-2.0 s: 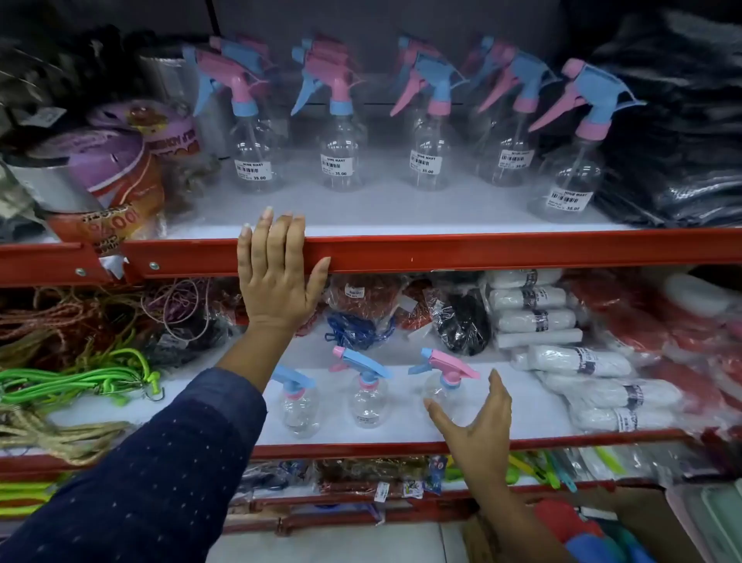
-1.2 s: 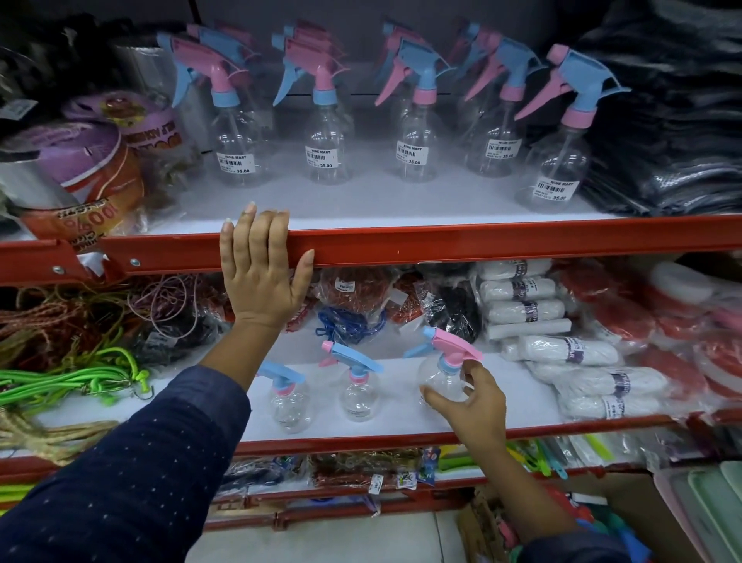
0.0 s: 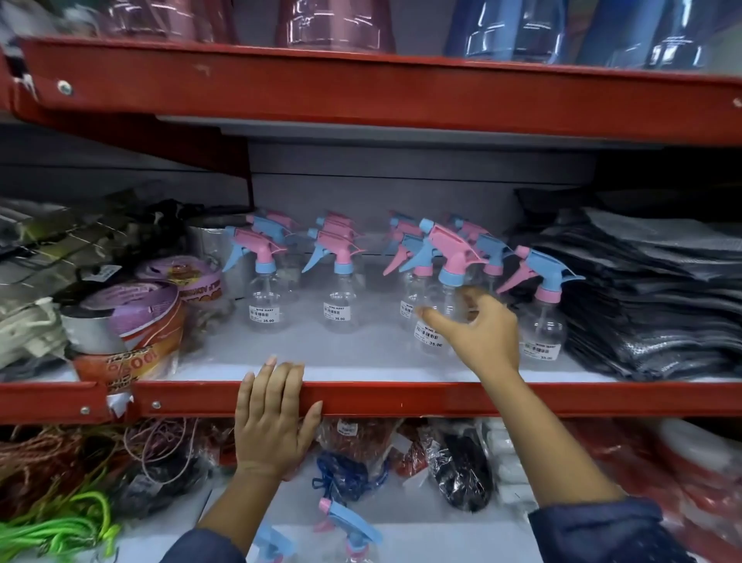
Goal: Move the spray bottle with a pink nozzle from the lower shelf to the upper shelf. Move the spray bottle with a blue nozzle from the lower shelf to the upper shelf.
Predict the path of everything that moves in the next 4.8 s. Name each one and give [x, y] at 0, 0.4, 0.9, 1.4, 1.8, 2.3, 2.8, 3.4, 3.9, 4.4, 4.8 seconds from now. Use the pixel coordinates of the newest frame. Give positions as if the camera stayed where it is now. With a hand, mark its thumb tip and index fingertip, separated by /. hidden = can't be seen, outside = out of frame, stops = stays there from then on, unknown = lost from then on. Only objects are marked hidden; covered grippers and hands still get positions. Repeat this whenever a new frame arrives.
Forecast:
clear spray bottle with pink head and blue trigger: [446, 293] [437, 302] [431, 305] stops
clear spray bottle with blue head and pink trigger: [357, 541] [357, 541] [357, 541] [357, 541] [357, 541] [357, 541] [358, 554] [369, 527] [345, 398] [349, 289] [350, 303]
left hand: [315, 390]/[291, 357] [315, 390]/[291, 359] [313, 390]/[291, 358] [314, 390]/[290, 359] [312, 389]/[289, 358] [309, 390]/[288, 358] [310, 393]/[288, 360] [309, 390]/[294, 359] [263, 393]/[240, 357] stops
right hand: [423, 304]/[454, 292] [413, 313]/[451, 304] [410, 322]/[454, 309] [415, 326]/[443, 304] [421, 342]/[462, 298] [394, 530]/[400, 474] outside/[360, 526] outside/[372, 512] [304, 454]/[333, 389] [311, 318]/[341, 291] [317, 329]/[350, 304]

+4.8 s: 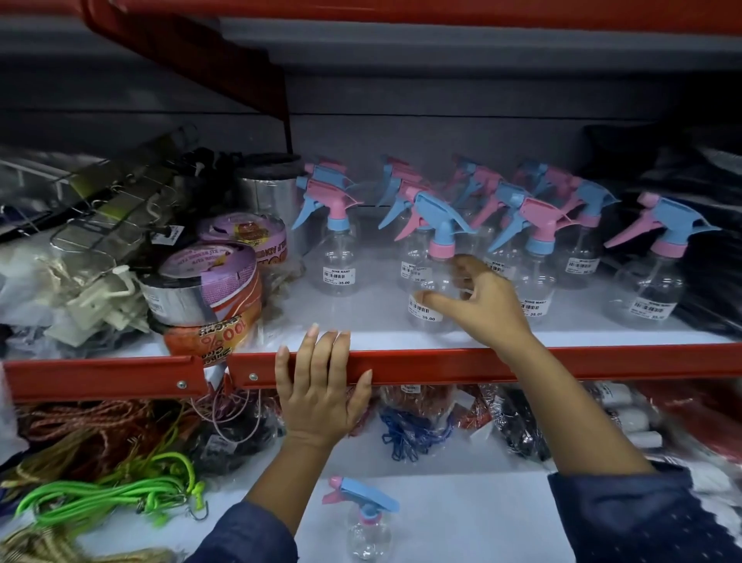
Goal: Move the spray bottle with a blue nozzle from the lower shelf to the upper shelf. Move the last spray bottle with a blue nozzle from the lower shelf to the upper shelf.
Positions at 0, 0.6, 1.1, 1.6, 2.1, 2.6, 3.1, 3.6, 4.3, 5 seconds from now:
clear spray bottle with blue head and pink trigger: [369, 521] [369, 521] [369, 521] [369, 521] [369, 521] [377, 520] [425, 468] [414, 329] [343, 258] [343, 266]
left hand: [362, 359]/[337, 327] [363, 360]/[337, 327] [362, 359]/[336, 327] [362, 361]/[337, 330] [361, 363]/[338, 327] [360, 362]/[337, 327] [358, 360]/[335, 329] [320, 358]/[290, 333] stops
right hand: [417, 293]/[443, 263] [418, 286]/[444, 257] [423, 291]/[448, 249] [432, 427]/[441, 386] [379, 555]/[399, 492] [360, 561]/[378, 501] [412, 527]/[428, 457] [384, 401]/[418, 319] [316, 289]/[366, 277] [318, 290]/[370, 266]

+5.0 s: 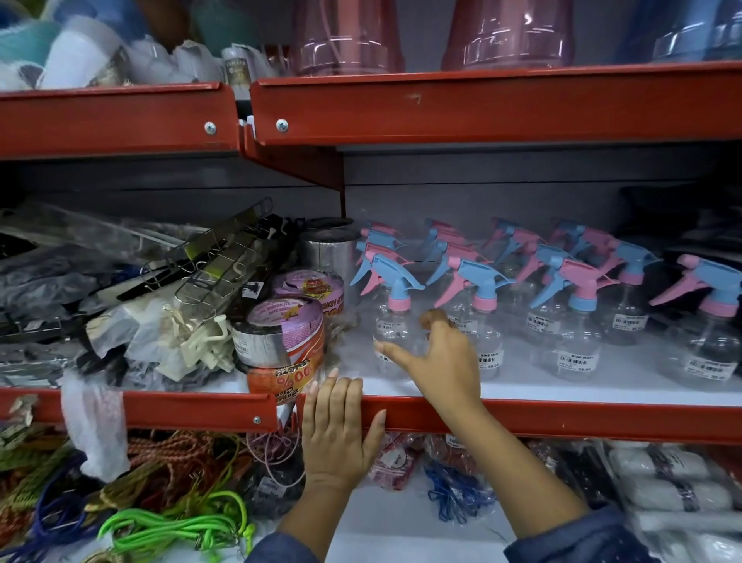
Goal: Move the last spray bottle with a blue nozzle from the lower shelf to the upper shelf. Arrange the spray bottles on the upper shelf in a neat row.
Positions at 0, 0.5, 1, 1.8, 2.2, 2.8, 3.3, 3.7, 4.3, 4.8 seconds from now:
left hand: [378, 401]/[353, 375] [378, 402]/[352, 375] [379, 402]/[354, 376] [372, 357]/[357, 335] [376, 319]/[380, 320] [358, 323]/[377, 323] [460, 306]/[458, 316] [471, 300]/[464, 313] [526, 322]/[534, 336] [579, 302]/[555, 324]
right hand: [377, 340]/[422, 319] [386, 340]/[416, 321] [378, 349]/[422, 321] [408, 340]/[422, 313] [401, 354]/[406, 327] [431, 339]/[437, 317] [490, 336]/[505, 316] [485, 344]/[494, 313] [622, 333]/[631, 309] [604, 339]/[598, 315]

